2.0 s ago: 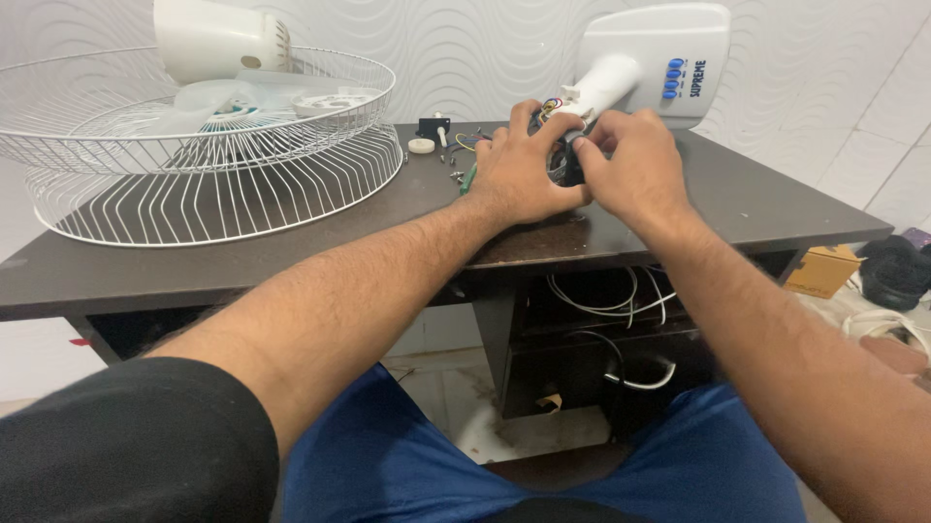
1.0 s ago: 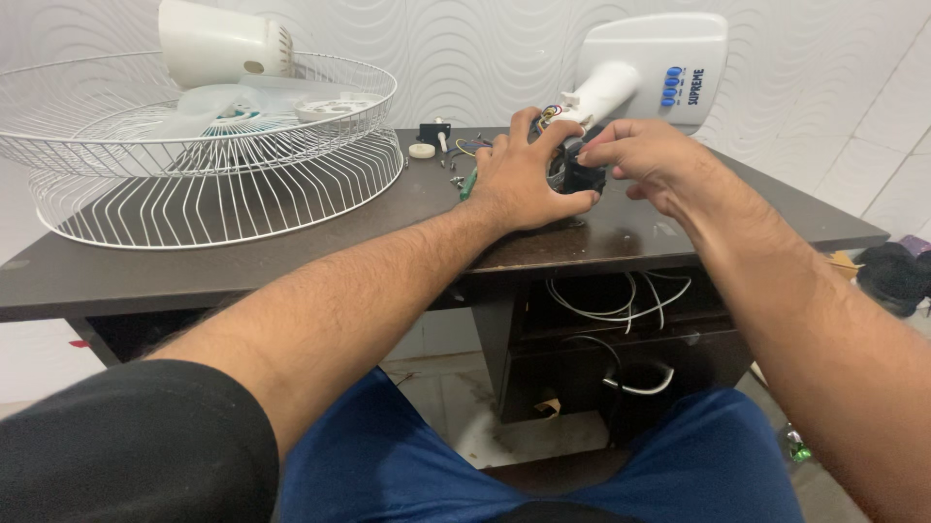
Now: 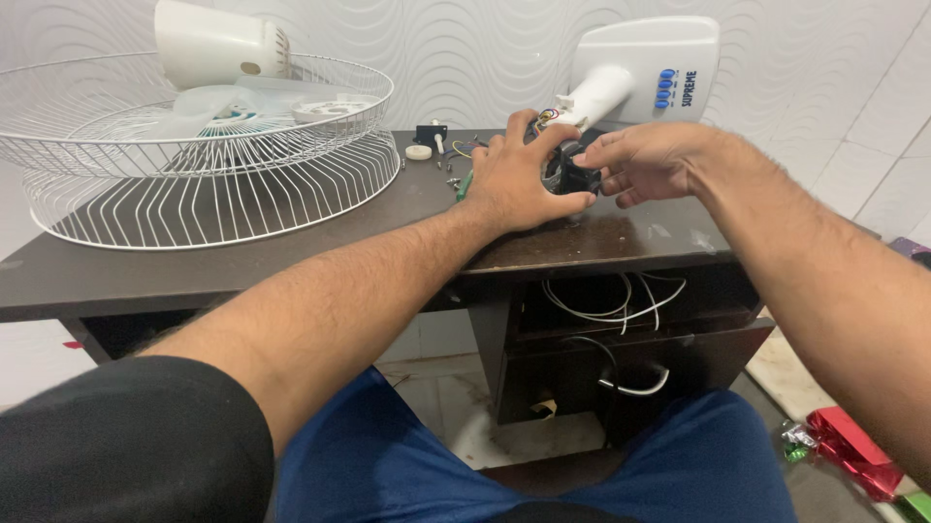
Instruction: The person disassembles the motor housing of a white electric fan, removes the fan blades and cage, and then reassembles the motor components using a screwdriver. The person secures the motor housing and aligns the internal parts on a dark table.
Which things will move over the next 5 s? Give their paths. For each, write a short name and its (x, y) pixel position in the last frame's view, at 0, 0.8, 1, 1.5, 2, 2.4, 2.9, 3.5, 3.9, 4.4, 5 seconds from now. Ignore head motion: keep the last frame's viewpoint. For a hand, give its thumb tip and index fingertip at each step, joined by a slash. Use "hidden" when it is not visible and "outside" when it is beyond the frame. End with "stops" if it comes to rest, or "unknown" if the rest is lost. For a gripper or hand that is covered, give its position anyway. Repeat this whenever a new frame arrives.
green-handled screwdriver: (464, 185) (464, 185) (464, 185) (464, 185) (469, 187) (472, 189) (475, 191) (460, 161) (465, 79) (578, 118) (577, 122)
left hand: (583, 208)/(577, 137) (588, 208)/(574, 133) (590, 208)/(578, 134) (596, 206)/(580, 130) (589, 214)/(572, 118) (487, 171)/(458, 151) (467, 197)/(445, 181) (451, 179)/(438, 172) (449, 95)/(446, 125) (614, 189)/(537, 125) (605, 202)/(541, 127)
right hand: (575, 160)/(589, 163) (589, 162)/(585, 161) (584, 161)/(589, 164) (613, 143)/(606, 158) (639, 132)/(622, 152) (623, 169)/(619, 161) (625, 159)/(622, 162) (616, 163)/(608, 155) (644, 181)/(652, 178) (642, 148)/(640, 162) (625, 146)/(625, 152)

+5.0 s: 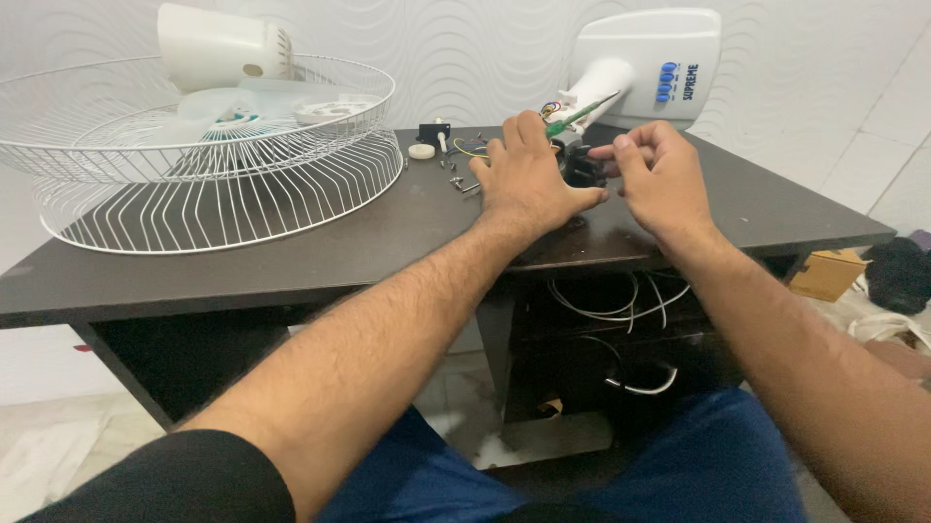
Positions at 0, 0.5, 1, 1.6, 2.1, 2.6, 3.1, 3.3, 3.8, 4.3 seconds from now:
right hand: (619, 143)/(620, 149) (615, 145)/(615, 153) (605, 147)/(605, 156) (629, 146)/(631, 147) (604, 143)/(607, 142) (592, 142)/(592, 143) (577, 148)/(585, 142) (573, 150)/(578, 143) (577, 152)/(578, 151) (581, 154)/(587, 155)

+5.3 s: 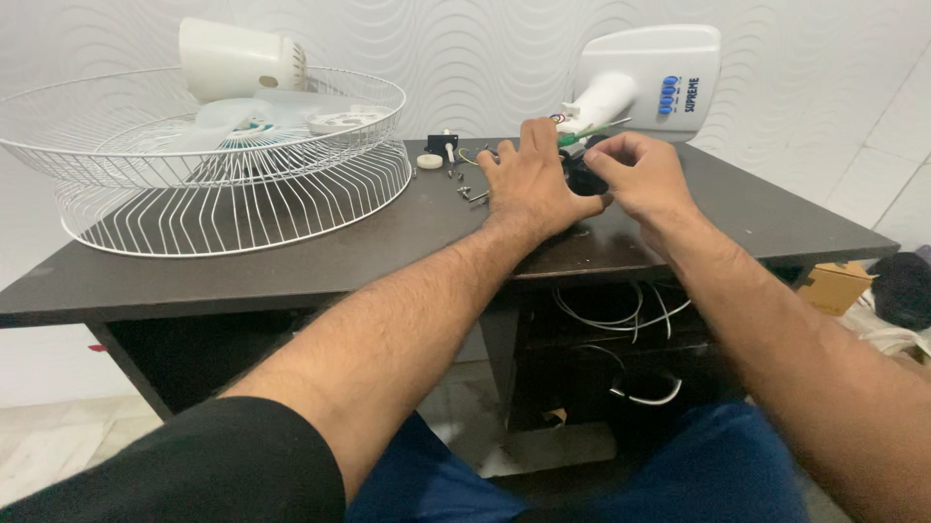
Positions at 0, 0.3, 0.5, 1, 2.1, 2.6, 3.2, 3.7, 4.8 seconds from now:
left hand: (605, 208)/(545, 128) (597, 204)/(542, 130) (588, 197)/(538, 131) (599, 209)/(544, 127) stops
right hand: (590, 153)/(592, 157) (585, 169)/(590, 159) (581, 179)/(586, 171) (590, 155)/(594, 148) (585, 158)/(585, 158) (582, 159)/(588, 161) (585, 161)/(592, 163) (581, 157)/(585, 162) (586, 151)/(582, 127)

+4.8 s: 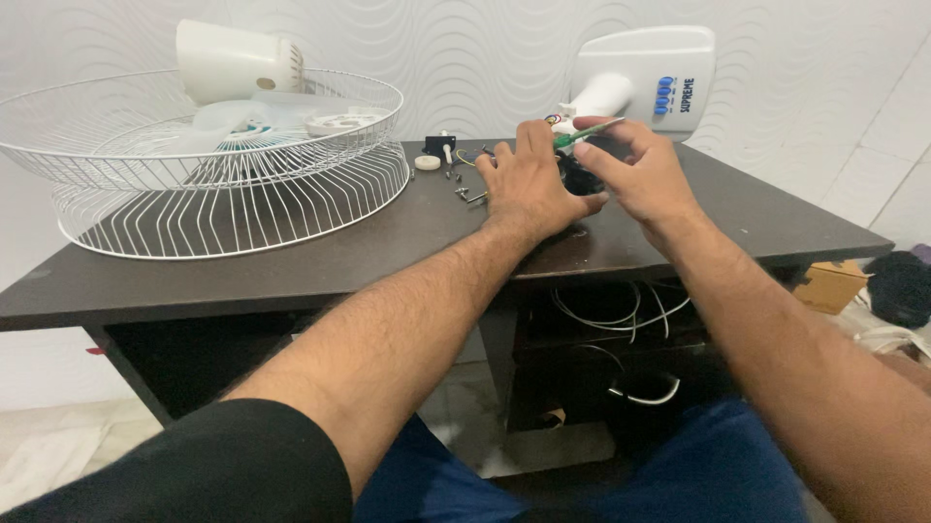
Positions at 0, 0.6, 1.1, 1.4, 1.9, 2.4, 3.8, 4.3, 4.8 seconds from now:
green-handled screwdriver: (579, 134) (684, 63) (629, 170) (630, 173) (622, 172) stops
left hand: (599, 207)/(543, 131) (599, 208)/(546, 122) (594, 208)/(569, 135) stops
right hand: (585, 153)/(580, 129) (705, 40)/(681, 40) (631, 181)/(624, 163) (624, 182)/(618, 166) (627, 178)/(618, 170) (626, 173)/(618, 169) (626, 168)/(636, 182) (627, 174)/(638, 174) (629, 175)/(639, 176)

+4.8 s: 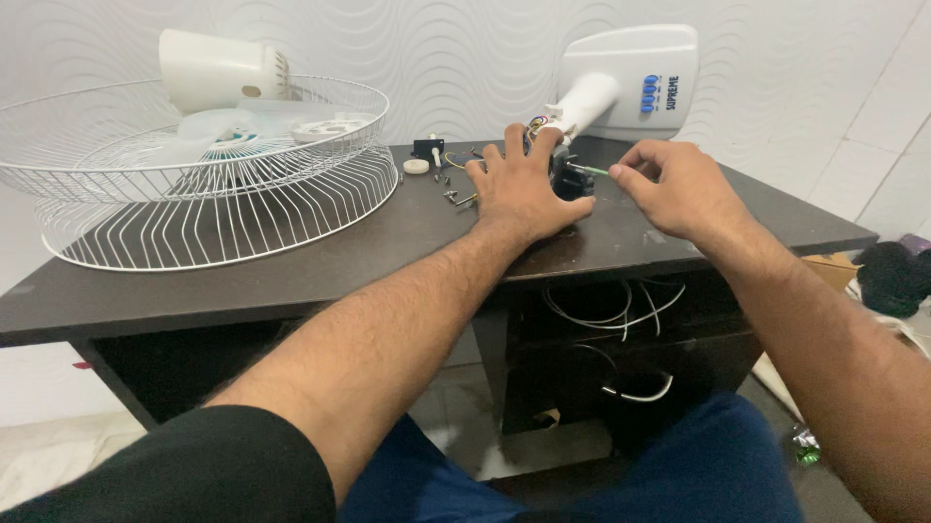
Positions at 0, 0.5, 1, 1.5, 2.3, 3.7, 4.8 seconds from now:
green-handled screwdriver: (605, 173) (606, 174) (608, 173) (607, 176) (611, 171) (637, 154) (614, 176)
left hand: (584, 212)/(554, 135) (591, 211)/(550, 135) (592, 198)/(552, 136) (590, 203)/(555, 136) (600, 209)/(562, 138) (599, 205)/(567, 138) (549, 208)/(562, 134)
right hand: (617, 173)/(627, 174) (615, 177)/(621, 175) (619, 172)/(622, 171) (618, 175)/(621, 174) (626, 165)/(632, 175) (609, 172)/(618, 167) (586, 194)/(616, 178)

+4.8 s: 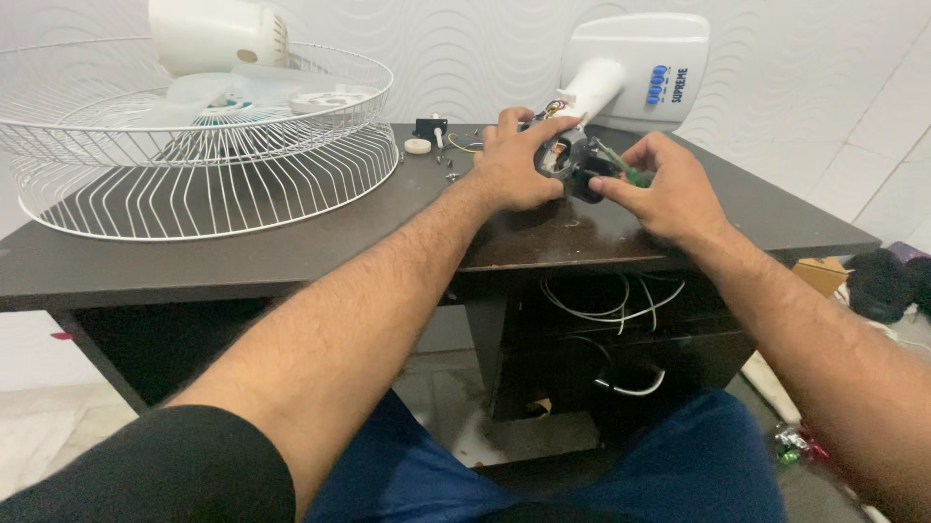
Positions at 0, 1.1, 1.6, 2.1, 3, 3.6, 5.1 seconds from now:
green-handled screwdriver: (626, 169) (611, 170) (607, 168) (621, 161) (602, 126) (613, 117) (621, 167)
left hand: (556, 198)/(575, 123) (569, 184)/(575, 129) (574, 184)/(577, 126) (573, 177)/(575, 126) (570, 181)/(574, 127) stops
right hand: (595, 186)/(627, 171) (582, 190)/(622, 172) (584, 189)/(619, 170) (597, 169)/(619, 147) (584, 153)/(589, 156) (616, 131)/(613, 150) (628, 169)/(634, 178)

